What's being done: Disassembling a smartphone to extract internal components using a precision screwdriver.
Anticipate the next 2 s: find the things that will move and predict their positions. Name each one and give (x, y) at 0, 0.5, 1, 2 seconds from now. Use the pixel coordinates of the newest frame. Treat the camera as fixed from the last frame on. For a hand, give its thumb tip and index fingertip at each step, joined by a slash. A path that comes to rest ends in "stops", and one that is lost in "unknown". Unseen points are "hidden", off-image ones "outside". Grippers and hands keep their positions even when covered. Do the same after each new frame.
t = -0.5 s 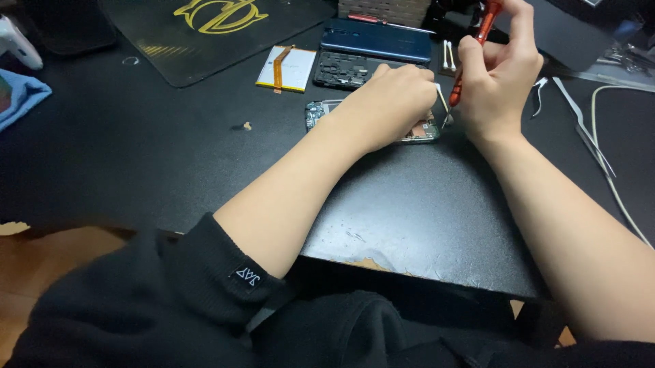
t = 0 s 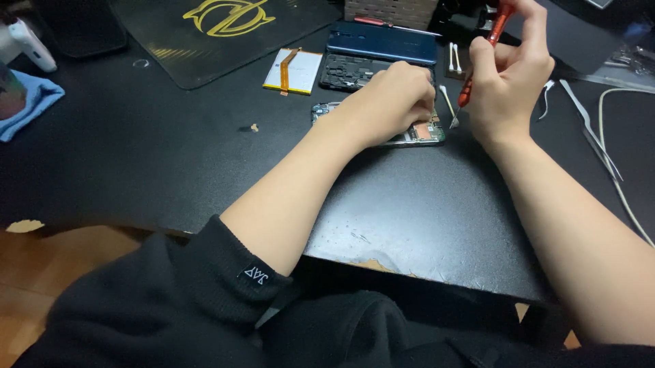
left hand: (428, 113)/(421, 120) (421, 113)/(424, 104) (419, 108)/(436, 97) (432, 100)/(442, 108)

